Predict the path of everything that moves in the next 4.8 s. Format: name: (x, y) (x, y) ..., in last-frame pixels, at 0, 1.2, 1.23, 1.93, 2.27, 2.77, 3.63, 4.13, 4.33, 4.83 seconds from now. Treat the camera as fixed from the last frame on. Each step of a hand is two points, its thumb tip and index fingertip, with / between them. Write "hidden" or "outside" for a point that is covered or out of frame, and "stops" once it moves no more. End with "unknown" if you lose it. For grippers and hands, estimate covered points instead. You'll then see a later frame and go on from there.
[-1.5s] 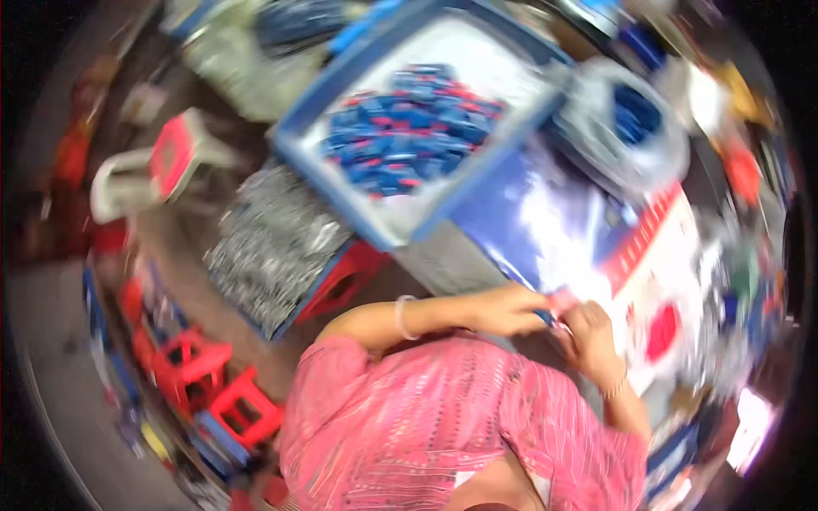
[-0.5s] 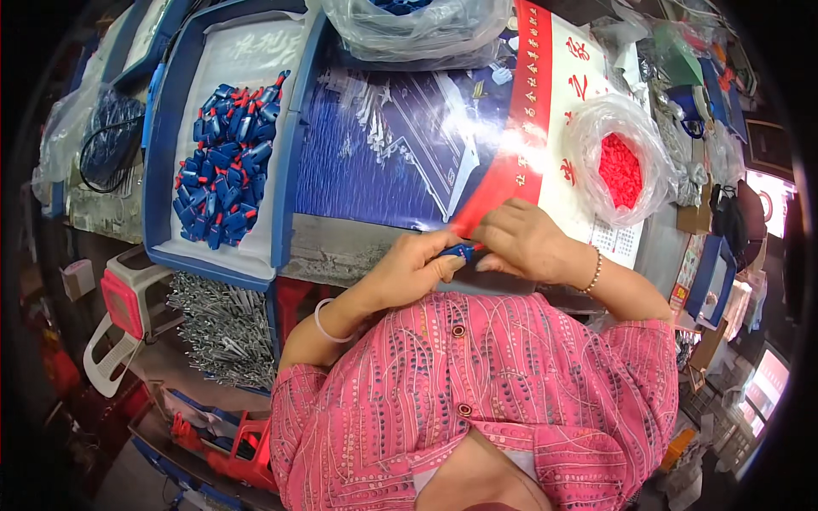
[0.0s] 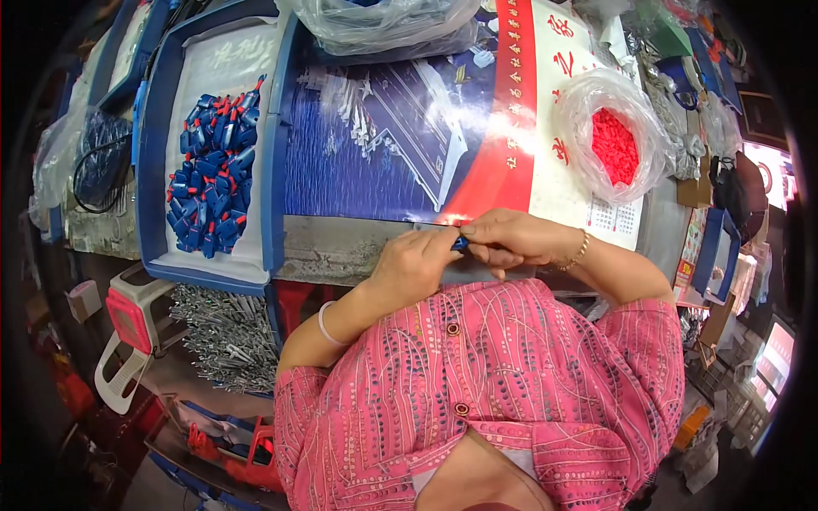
small blue plastic bottle: (458, 243) (443, 251) (443, 251) (250, 188) hidden hidden hidden hidden hidden hidden
small red cap: hidden (468, 240) (468, 240) (258, 169) hidden hidden hidden hidden hidden hidden
left hand: (456, 254)/(454, 234) (450, 261)/(451, 248) (450, 261)/(452, 249) (258, 196)/(245, 176) (215, 221)/(185, 207) (452, 382)/(463, 359) (624, 413)/(626, 402) (578, 301)/(588, 294) (529, 263)/(534, 252) (466, 256)/(474, 254)
right hand: (469, 243)/(490, 250) (487, 246)/(483, 232) (485, 249)/(480, 234) (473, 244)/(463, 235) (645, 327)/(621, 327) (534, 345)/(543, 320) (719, 372)/(707, 351) (683, 403)/(685, 424) (695, 415)/(690, 432) (594, 419)/(556, 379)

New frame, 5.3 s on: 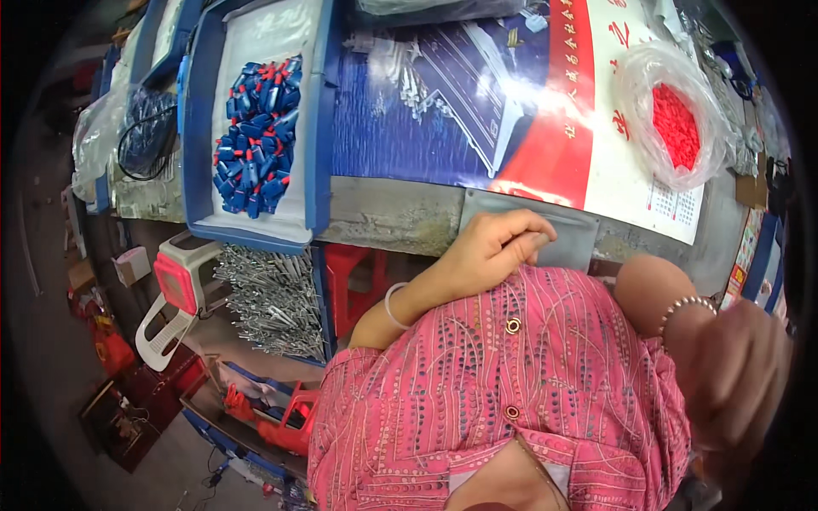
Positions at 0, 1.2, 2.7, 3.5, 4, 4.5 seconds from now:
small blue plastic bottle: hidden hidden (500, 169) (535, 196) (525, 199) (536, 197)
left hand: (537, 240)/(545, 241) (503, 194)/(512, 184) (499, 170)/(510, 157) (531, 207)/(539, 187) (530, 209)/(539, 191) (536, 212)/(548, 193)

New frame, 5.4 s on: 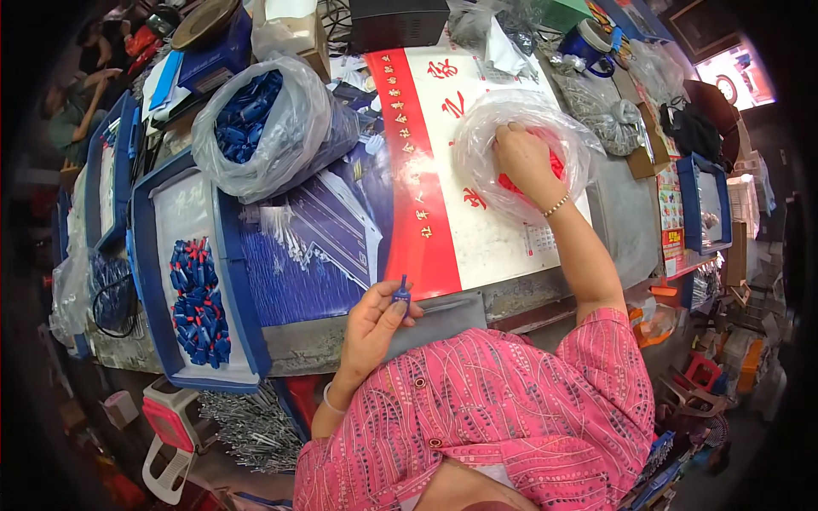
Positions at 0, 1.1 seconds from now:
small blue plastic bottle: (401, 296) (382, 299)
right hand: (499, 144)/(506, 143) (415, 283)/(404, 269)

